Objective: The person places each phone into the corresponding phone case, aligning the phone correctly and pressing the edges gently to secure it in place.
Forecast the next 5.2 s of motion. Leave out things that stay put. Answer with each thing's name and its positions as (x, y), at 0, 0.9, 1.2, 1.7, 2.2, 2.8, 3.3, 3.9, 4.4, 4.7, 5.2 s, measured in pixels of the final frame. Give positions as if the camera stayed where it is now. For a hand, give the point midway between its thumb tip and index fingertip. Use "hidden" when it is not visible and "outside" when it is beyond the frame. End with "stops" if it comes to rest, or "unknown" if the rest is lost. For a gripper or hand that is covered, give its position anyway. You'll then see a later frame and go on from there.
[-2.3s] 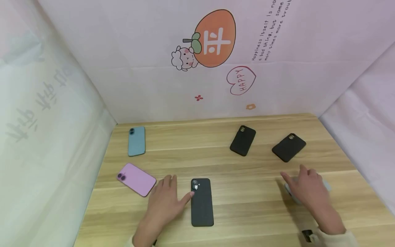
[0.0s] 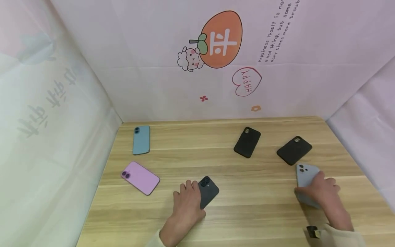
black phone: (200, 196) (199, 195) (200, 192) (198, 186) (199, 184) (203, 182) (206, 181) (208, 182) (211, 183) (211, 182) (211, 180)
light blue phone case: (310, 186) (304, 181) (304, 181) (300, 180) (281, 167) (248, 163) (229, 164) (216, 168) (212, 170) (211, 171) (210, 174)
left hand: (201, 200) (205, 193) (204, 191) (204, 181) (204, 176) (208, 172) (210, 169) (210, 165) stops
right hand: (314, 184) (312, 177) (309, 176) (301, 176) (281, 161) (249, 154) (230, 156) (219, 160) (215, 162) stops

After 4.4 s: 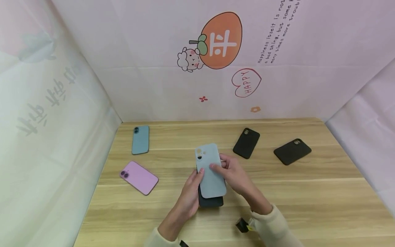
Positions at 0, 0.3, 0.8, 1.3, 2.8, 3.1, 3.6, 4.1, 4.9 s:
black phone: (209, 184) (210, 182) (209, 180) (209, 181) (217, 192) (216, 192) (214, 190) (210, 186) (208, 186)
light blue phone case: (210, 171) (210, 172) (208, 174) (209, 176) (217, 192) (216, 192) (214, 190) (210, 186) (208, 186)
left hand: (209, 166) (208, 165) (208, 166) (210, 168) (221, 182) (221, 182) (217, 180) (213, 177) (211, 176)
right hand: (214, 163) (213, 163) (214, 165) (226, 157) (215, 164) (214, 164) (216, 164) (218, 162) (218, 162)

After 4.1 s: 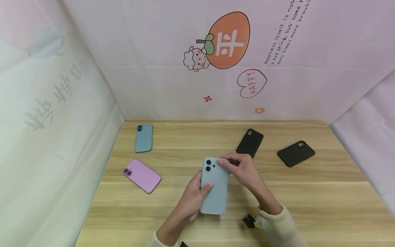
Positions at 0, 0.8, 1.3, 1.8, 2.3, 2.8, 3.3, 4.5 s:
black phone: (214, 186) (212, 187) (212, 186) (213, 187) (212, 186) (213, 189) (207, 181) (207, 188)
light blue phone case: (214, 186) (212, 187) (212, 186) (213, 187) (212, 186) (213, 189) (207, 181) (207, 188)
left hand: (217, 177) (215, 176) (215, 177) (216, 176) (216, 175) (215, 174) (208, 168) (205, 170)
right hand: (222, 162) (223, 163) (224, 163) (224, 163) (225, 163) (224, 166) (223, 171) (220, 190)

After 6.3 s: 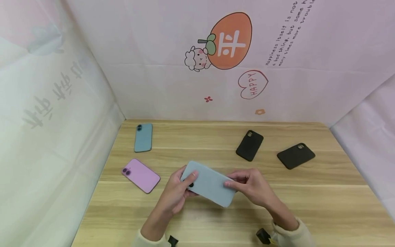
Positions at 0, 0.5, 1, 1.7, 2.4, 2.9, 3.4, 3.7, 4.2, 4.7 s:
black phone: (209, 184) (210, 186) (207, 181) (208, 179) (210, 180) (209, 180) (206, 176) stops
light blue phone case: (209, 184) (210, 186) (207, 181) (208, 179) (210, 180) (209, 180) (206, 176) stops
right hand: (228, 183) (229, 184) (231, 176) (230, 173) (231, 174) (230, 175) (225, 180) (224, 186) stops

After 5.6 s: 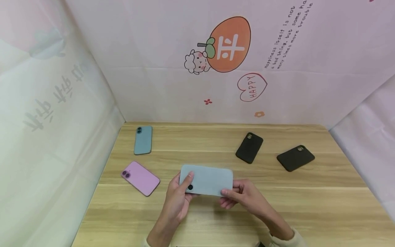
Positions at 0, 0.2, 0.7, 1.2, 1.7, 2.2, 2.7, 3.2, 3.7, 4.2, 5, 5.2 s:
black phone: (206, 180) (208, 184) (214, 198) (215, 199) (214, 193) (212, 197) (211, 201) (210, 204) (210, 206) stops
light blue phone case: (206, 180) (208, 184) (214, 198) (215, 199) (214, 193) (212, 197) (211, 201) (210, 204) (210, 206) stops
left hand: (197, 169) (199, 170) (211, 182) (212, 184) (208, 185) (207, 191) (206, 195) (207, 198) (205, 203) (204, 200) stops
right hand: (225, 192) (226, 186) (226, 192) (224, 193) (224, 191) (224, 197) (222, 198) (222, 201) stops

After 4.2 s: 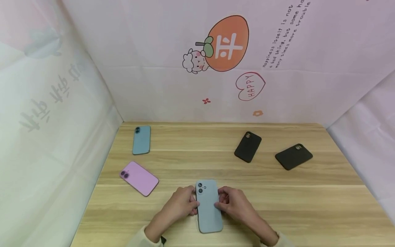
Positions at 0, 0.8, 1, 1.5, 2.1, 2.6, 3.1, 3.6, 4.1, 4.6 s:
pink phone: (139, 178) (139, 178) (139, 178) (139, 178) (139, 178) (139, 176) (140, 176) (147, 181) (152, 183) (151, 183)
left hand: (203, 200) (202, 199) (202, 199) (193, 187) (155, 169) (155, 172) (157, 176) (165, 185) (162, 182) (159, 181)
right hand: (220, 200) (219, 202) (219, 201) (220, 197) (249, 160) (254, 148) (254, 143) (250, 144) (253, 148) (253, 153)

